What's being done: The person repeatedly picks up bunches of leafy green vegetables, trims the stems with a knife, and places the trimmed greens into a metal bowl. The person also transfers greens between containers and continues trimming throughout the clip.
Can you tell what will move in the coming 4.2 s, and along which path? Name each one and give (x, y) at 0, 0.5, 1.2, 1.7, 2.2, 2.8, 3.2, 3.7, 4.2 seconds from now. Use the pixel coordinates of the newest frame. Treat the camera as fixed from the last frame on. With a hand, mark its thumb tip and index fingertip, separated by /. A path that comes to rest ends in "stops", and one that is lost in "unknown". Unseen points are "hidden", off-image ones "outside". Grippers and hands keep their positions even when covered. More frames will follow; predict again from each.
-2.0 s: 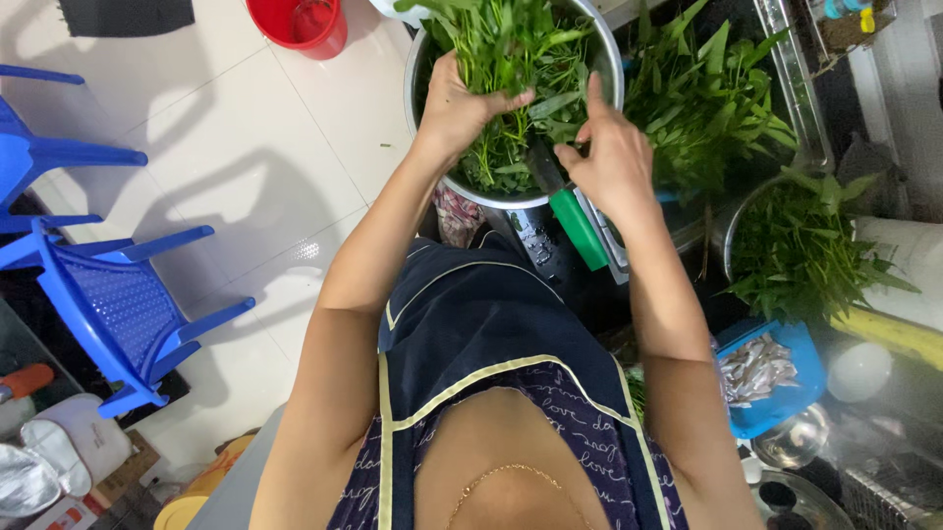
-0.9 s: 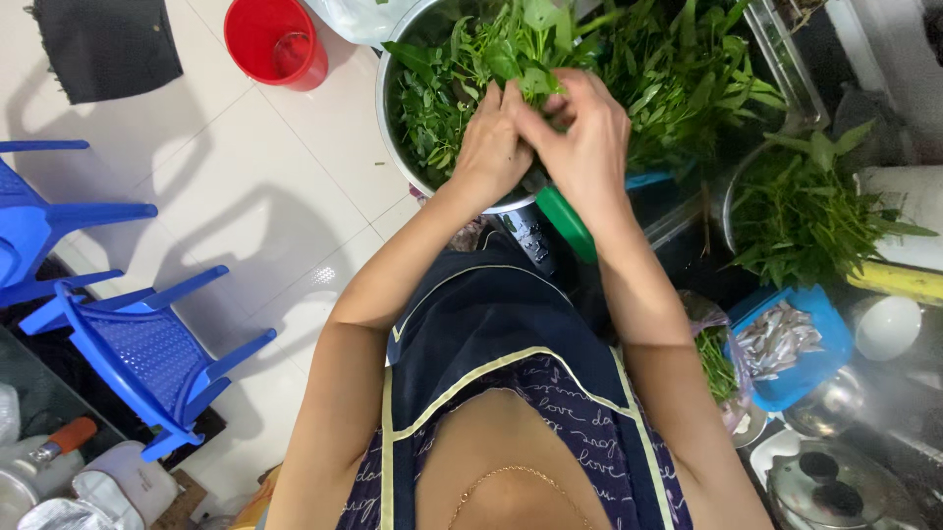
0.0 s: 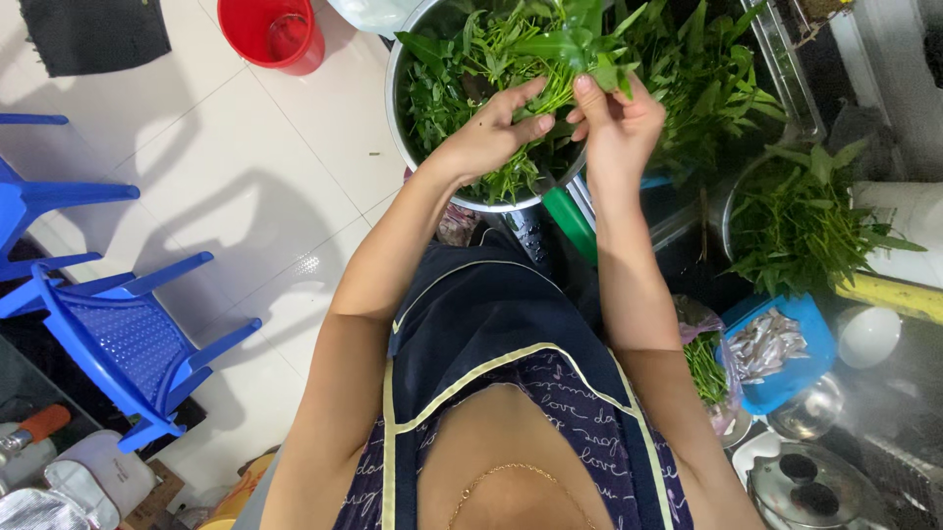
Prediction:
bunch of leafy greens: (582, 56) (595, 46) (538, 75) (524, 82) (526, 78) (446, 45) (391, 28) (422, 30) (455, 52)
left hand: (551, 120)/(543, 79) (551, 129)/(547, 86) (516, 128)/(537, 74) (521, 134)/(521, 95) (540, 148)/(548, 85) (461, 52)/(451, 18) (413, 21)/(396, 1) (470, 56)/(470, 25) (502, 81)/(512, 47)
right hand: (583, 76)/(581, 79) (649, 43)/(636, 49) (585, 63)/(575, 74) (683, 31)/(671, 29) (539, 110)/(543, 93) (565, 152)/(570, 142) (631, 135)/(635, 124) (557, 96)/(561, 86) (526, 113)/(530, 92)

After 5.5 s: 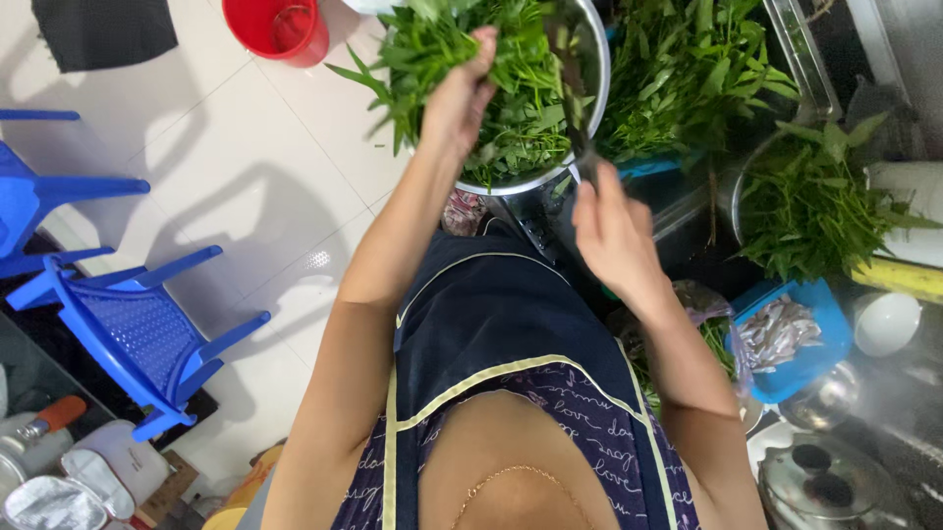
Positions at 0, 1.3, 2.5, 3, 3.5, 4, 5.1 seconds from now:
green-handled knife: (581, 144) (542, 142) (542, 155) stops
bunch of leafy greens: (435, 62) (428, 91) (616, 68) (640, 64) (635, 72) (648, 72) (651, 117)
left hand: (482, 42)/(490, 35) (466, 72)/(471, 67) (498, 131)/(500, 92) (502, 89)/(496, 80) (522, 84)/(519, 87) (492, 71)/(482, 48) (448, 83)/(438, 65)
right hand: (582, 196)/(584, 169) (554, 180)/(564, 165) (596, 61)/(597, 52) (614, 52)/(616, 45) (606, 58)/(599, 63) (617, 62)/(614, 54) (616, 116)/(611, 123)

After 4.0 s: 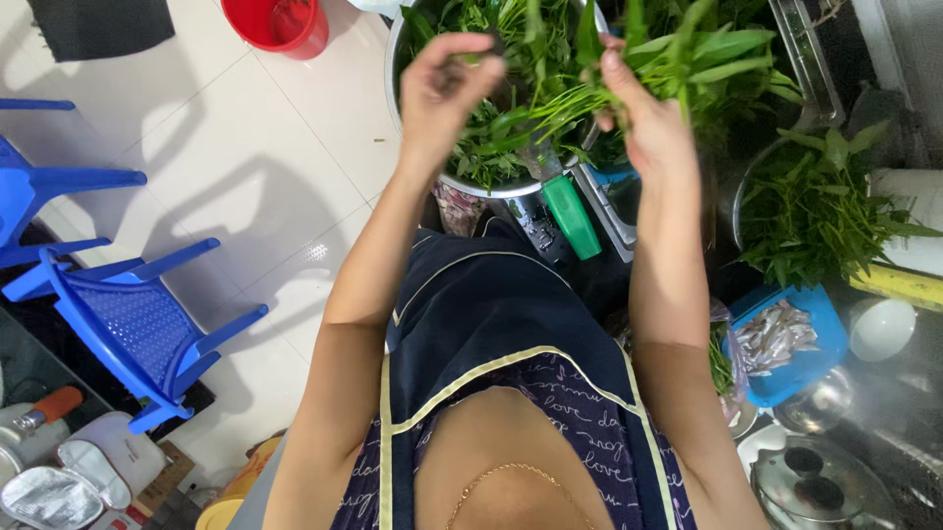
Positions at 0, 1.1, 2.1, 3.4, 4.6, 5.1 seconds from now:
bunch of leafy greens: (648, 74) (650, 118) (710, 94) (652, 79) (828, 185) (828, 211)
left hand: (491, 71)/(481, 47) (447, 82)/(438, 63) (531, 116)/(526, 113) (496, 47)/(499, 48) (485, 94)/(469, 81) (458, 98)/(472, 28)
right hand: (617, 63)/(614, 54) (616, 117)/(611, 124) (729, 81)/(726, 57) (657, 56)/(640, 51) (803, 180)/(807, 181) (815, 216)/(851, 192)

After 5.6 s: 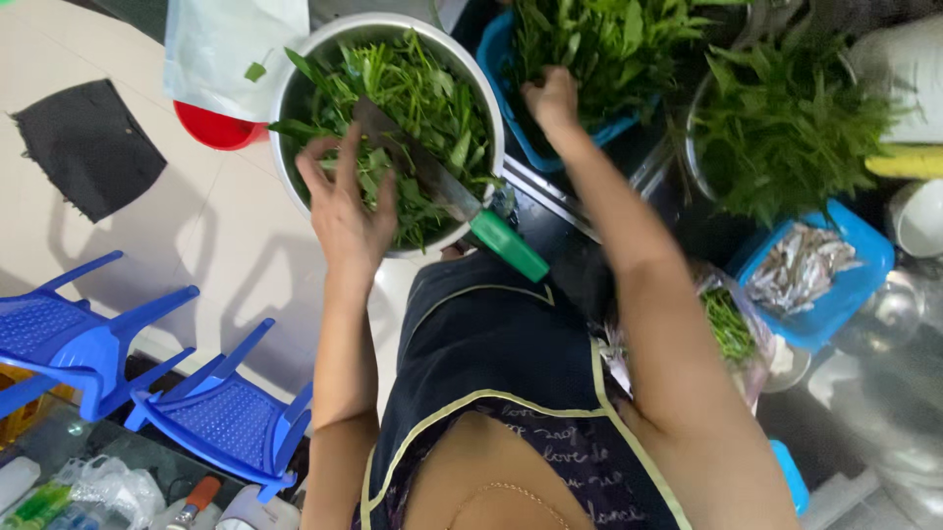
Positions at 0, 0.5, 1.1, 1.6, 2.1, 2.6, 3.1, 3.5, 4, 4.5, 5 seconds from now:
large bunch of leafy greens: (589, 52) (598, 32) (618, 46) (649, 67) (458, 104) (468, 105) (455, 115) (462, 109) (464, 117) (464, 123) (470, 111)
left hand: (387, 175)/(352, 123) (381, 178)/(367, 145) (453, 170)/(454, 139) (557, 124)/(547, 38) (432, 164)/(410, 122) (386, 186)/(371, 141) (466, 192)/(411, 147) (454, 179)/(449, 155) (374, 175)/(388, 173) (457, 183)/(455, 164) (449, 171)/(437, 150)
right hand: (523, 84)/(533, 80) (528, 59)/(546, 60) (604, 91)/(608, 72) (630, 132)/(628, 77) (475, 128)/(470, 122) (508, 101)/(493, 87) (477, 105)/(470, 99) (482, 101)/(496, 94) (521, 134)/(491, 102) (509, 151)/(473, 118) (513, 149)/(475, 106)

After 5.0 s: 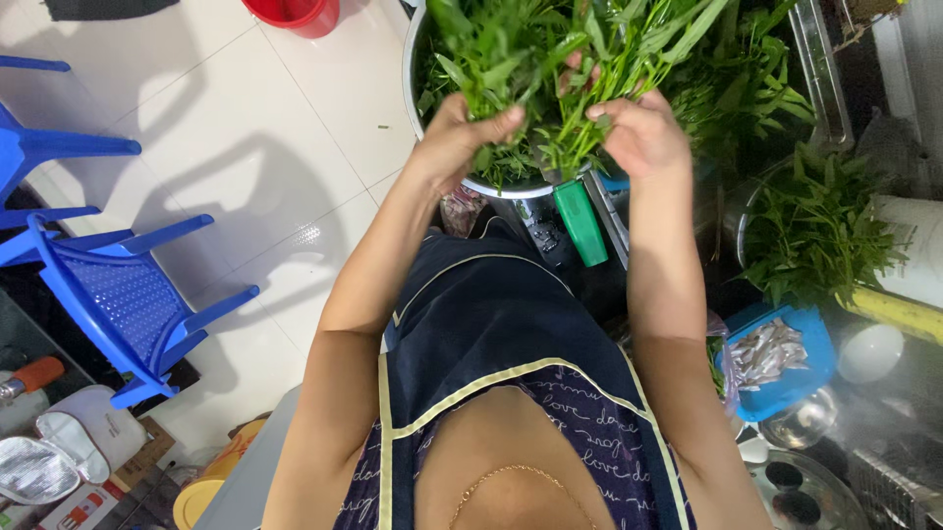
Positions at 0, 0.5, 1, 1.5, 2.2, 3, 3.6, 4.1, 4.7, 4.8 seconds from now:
large bunch of leafy greens: (567, 66) (556, 68) (541, 48) (566, 66) (535, 70) (526, 57) (545, 62) (541, 59) (554, 50) (558, 45)
left hand: (520, 114)/(504, 97) (528, 111)/(527, 102) (468, 74)/(480, 71) (493, 109)/(524, 84) (517, 112)/(532, 106) (547, 101)/(517, 76) (523, 124)/(524, 102) (527, 88)/(516, 86) (541, 83)/(523, 59) (558, 77)/(542, 54)
right hand: (596, 114)/(579, 61) (573, 116)/(559, 78) (590, 90)/(590, 94) (577, 132)/(578, 121) (548, 123)/(545, 102) (539, 131)/(543, 110) (557, 105)/(553, 90) (549, 115)/(542, 91) (553, 107)/(555, 62) (553, 114)/(557, 60)

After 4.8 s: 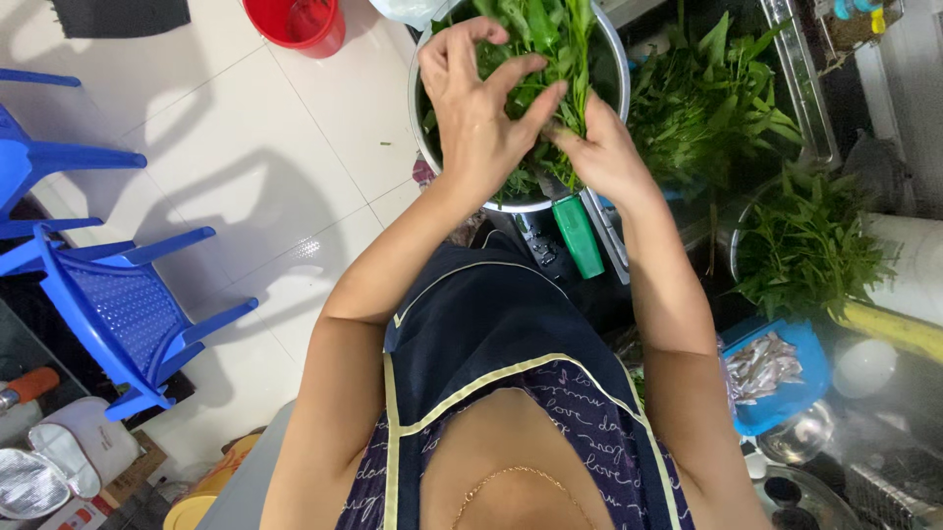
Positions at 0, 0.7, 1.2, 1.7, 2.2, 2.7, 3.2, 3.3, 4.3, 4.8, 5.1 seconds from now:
green-handled knife: (551, 178) (551, 178) (551, 178) (551, 178) (579, 148) (575, 148) (571, 138) (565, 139) (558, 134) (558, 144) (564, 145)
large bunch of leafy greens: (553, 59) (609, 77) (520, 110) (482, 78) (463, 84) (471, 109) (464, 111) (463, 112) (464, 121) (459, 122) (493, 115)
left hand: (553, 87)/(537, 65) (487, 114)/(481, 78) (542, 128)/(593, 53) (488, 75)/(479, 56) (463, 66)/(447, 43) (487, 98)/(480, 66) (488, 100)/(478, 68) (487, 101)/(477, 65) (488, 100)/(478, 77) (484, 97)/(475, 83) (516, 63)/(498, 30)
right hand: (548, 124)/(551, 74) (601, 107)/(596, 85) (548, 150)/(545, 128) (560, 173)/(562, 153) (579, 205)/(580, 161) (571, 189)/(569, 169) (575, 168)/(582, 141) (569, 174)/(582, 148) (557, 159)/(561, 157) (546, 169)/(552, 159) (566, 152)/(584, 132)

